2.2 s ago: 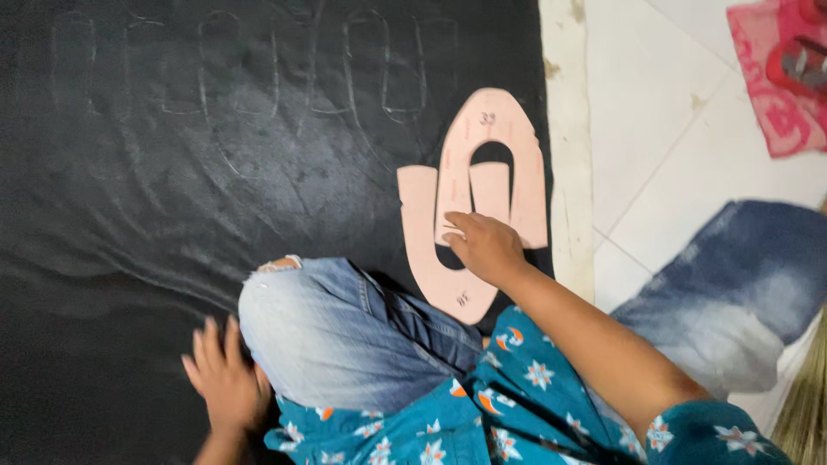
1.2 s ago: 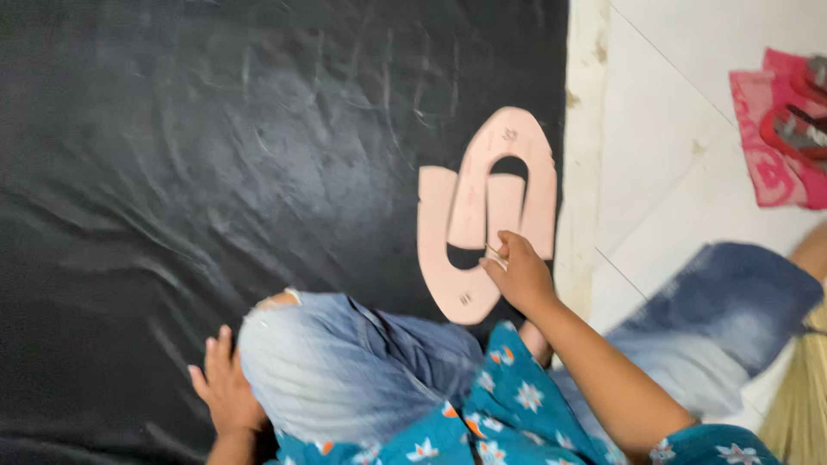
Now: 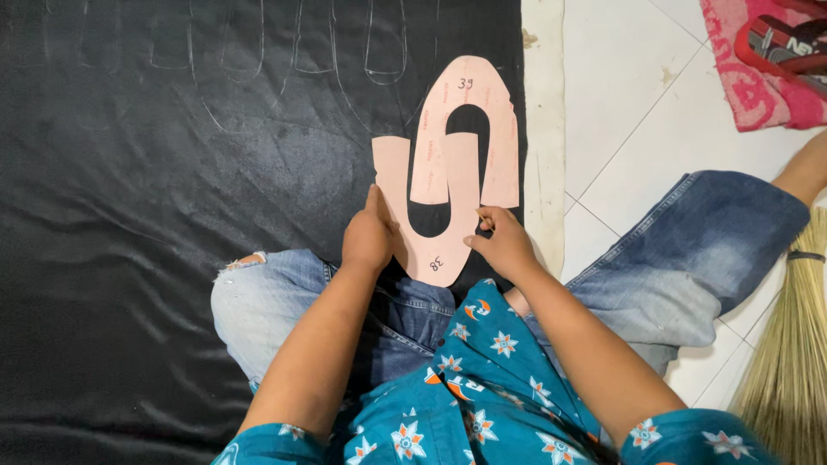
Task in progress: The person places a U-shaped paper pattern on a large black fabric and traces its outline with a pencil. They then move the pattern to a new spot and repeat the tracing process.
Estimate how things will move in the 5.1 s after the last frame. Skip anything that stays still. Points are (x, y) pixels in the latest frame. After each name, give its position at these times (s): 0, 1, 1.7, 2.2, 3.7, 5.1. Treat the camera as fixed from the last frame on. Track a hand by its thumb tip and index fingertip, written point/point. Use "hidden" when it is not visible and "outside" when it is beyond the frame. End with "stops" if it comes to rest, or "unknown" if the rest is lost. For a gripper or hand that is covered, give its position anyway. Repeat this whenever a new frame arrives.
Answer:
thin yellow marking pencil: (483, 220) (475, 242) (484, 244) (482, 231) (479, 230) (439, 242)
left hand: (393, 225)/(369, 184) (395, 188)/(378, 205) (395, 164)/(379, 157) (396, 211)/(383, 165) (397, 231)/(389, 185) (396, 230)/(386, 182)
right hand: (468, 240)/(483, 212) (478, 278)/(486, 205) (477, 288)/(492, 217) (464, 271)/(486, 207) (459, 274)/(486, 214) (434, 268)/(448, 234)

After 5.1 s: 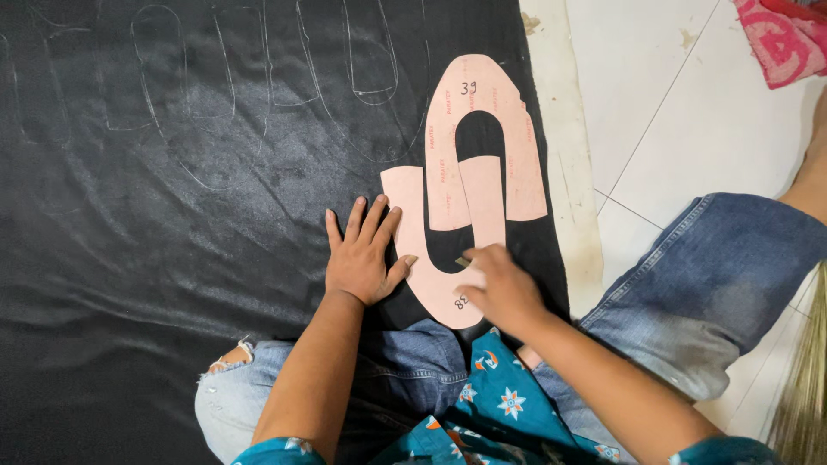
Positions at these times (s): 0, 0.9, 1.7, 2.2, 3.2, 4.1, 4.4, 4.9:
pink U-shaped paper pattern marked 39: (474, 101) (475, 102) (474, 102) (474, 100) (470, 103) (469, 128) stops
thin yellow marking pencil: (463, 262) (550, 210) (545, 200) (552, 195) (549, 194) (552, 215) (552, 215) (546, 208)
left hand: (415, 258)/(395, 208) (414, 255)/(398, 208) (411, 255)/(399, 211) (409, 254)/(399, 212) (411, 254)/(401, 211) (410, 254)/(399, 211) (410, 254)/(399, 211) (405, 250)/(410, 216)
right hand: (462, 290)/(471, 252) (521, 219)/(550, 197) (528, 207)/(546, 197) (535, 199)/(542, 193) (533, 200)/(538, 195) (536, 222)/(542, 217) (535, 221)/(541, 217) (531, 216)/(538, 211)

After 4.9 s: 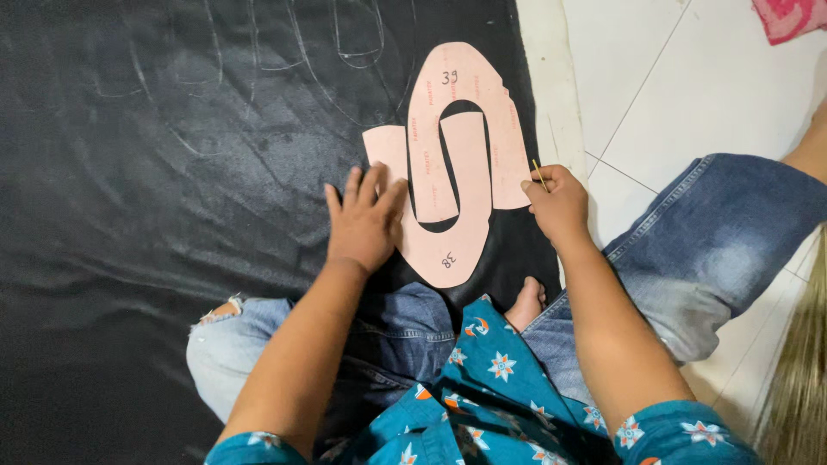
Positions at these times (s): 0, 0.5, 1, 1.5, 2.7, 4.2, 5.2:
thin yellow marking pencil: (540, 176) (540, 173) (496, 205) (497, 205) (545, 188) (496, 205) (493, 206)
left hand: (396, 218)/(400, 183) (418, 234)/(421, 200) (434, 262)/(395, 190) (433, 261)/(397, 191) (431, 262)/(412, 198) (432, 261)/(399, 190) (402, 230)/(396, 154)
right hand: (525, 184)/(533, 180) (524, 181)/(533, 176) (487, 212)/(496, 219) (499, 205)/(503, 212) (524, 204)/(538, 190) (486, 220)/(496, 220) (480, 219)/(498, 219)

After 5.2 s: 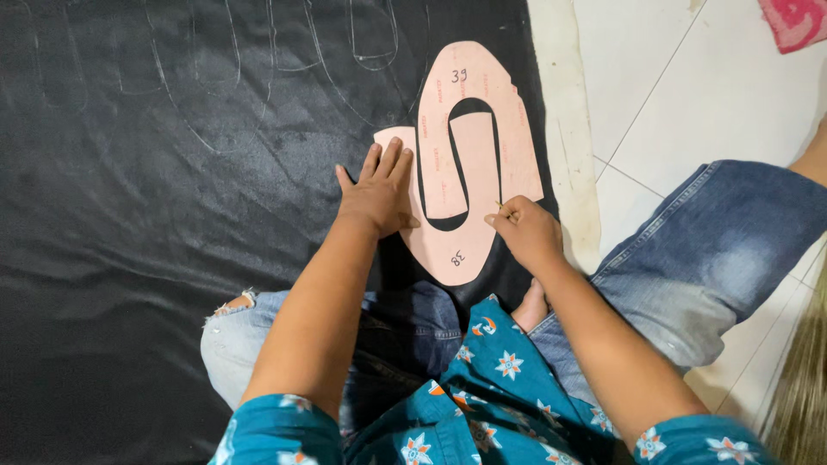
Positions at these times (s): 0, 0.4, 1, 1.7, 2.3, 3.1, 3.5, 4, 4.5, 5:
thin yellow marking pencil: (501, 207) (506, 207) (504, 205) (505, 207) (505, 207) (529, 211) (523, 205) (546, 199) (541, 156) (558, 149)
left hand: (411, 229)/(407, 154) (413, 234)/(405, 150) (414, 233)/(405, 153) (401, 178)/(374, 124) (402, 180)/(377, 127) (413, 244)/(395, 168) (408, 243)/(403, 171) (412, 245)/(398, 168) stops
right hand: (488, 219)/(506, 220) (490, 225)/(506, 203) (491, 227)/(502, 196) (491, 228)/(502, 197) (492, 228)/(503, 196) (522, 228)/(521, 221) (514, 214)/(526, 212) (531, 215)/(549, 210) (537, 166)/(552, 151) (555, 158)/(564, 149)

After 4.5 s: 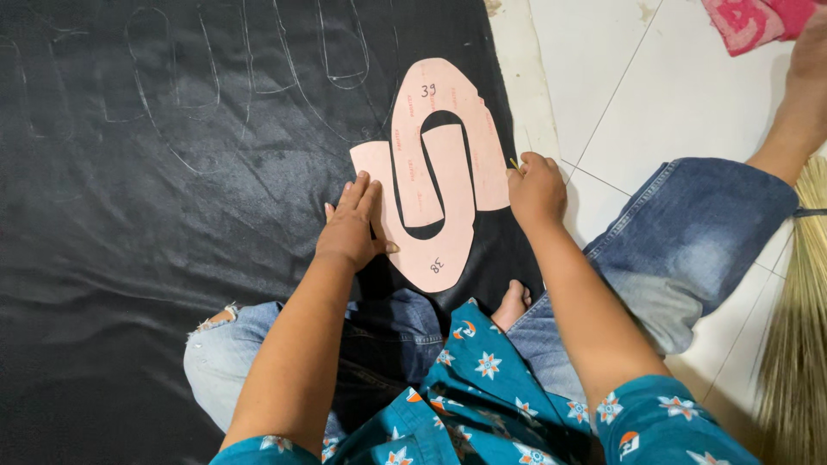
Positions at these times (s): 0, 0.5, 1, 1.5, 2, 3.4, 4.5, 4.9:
pink U-shaped paper pattern marked 38: (428, 249) (428, 249) (428, 248) (428, 247) (452, 243) (465, 250) (441, 248) (437, 249)
thin yellow marking pencil: (514, 164) (530, 157) (469, 221) (473, 213) (430, 180) (373, 206) (359, 154) (358, 141)
left hand: (394, 255)/(375, 180) (392, 255)/(375, 181) (386, 247)/(382, 204) (413, 276)/(385, 203) (423, 236)/(385, 201) (439, 254)/(427, 228) (404, 229)/(393, 183) (395, 230)/(375, 161)
right hand: (511, 173)/(524, 159) (528, 165)/(536, 156) (455, 243)/(461, 200) (457, 239)/(473, 190) (429, 186)/(433, 185) (371, 203)/(376, 207) (361, 153)/(361, 158) (359, 141)/(357, 143)

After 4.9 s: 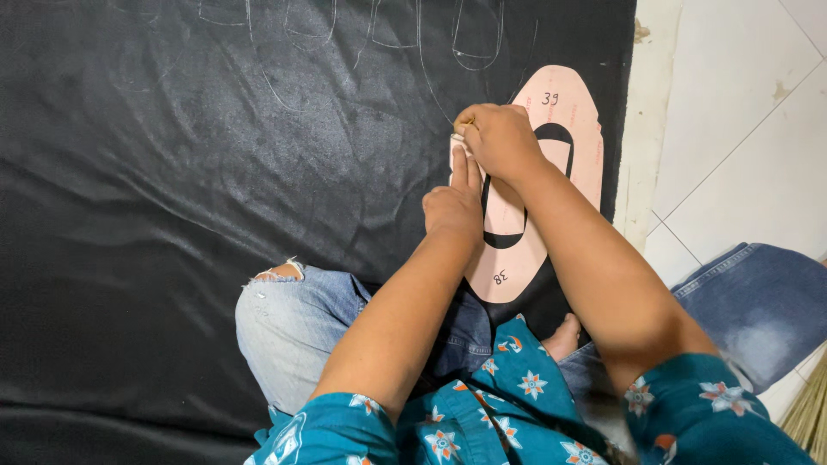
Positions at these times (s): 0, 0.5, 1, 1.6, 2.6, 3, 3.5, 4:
thin yellow marking pencil: (461, 127) (489, 124) (510, 132) (502, 153) (499, 162) (505, 164) (499, 242) (513, 244)
left hand: (463, 227)/(466, 151) (457, 231)/(468, 155) (456, 236)/(473, 157) (455, 245)/(473, 159) (453, 244)/(471, 184) (461, 257)/(473, 184) stops
right hand: (464, 128)/(458, 128) (487, 124)/(483, 121) (508, 134)/(504, 131) (503, 154)/(498, 150) (498, 161)/(494, 161) (500, 166)/(498, 162) (500, 247)/(496, 242) (515, 246)/(512, 244)

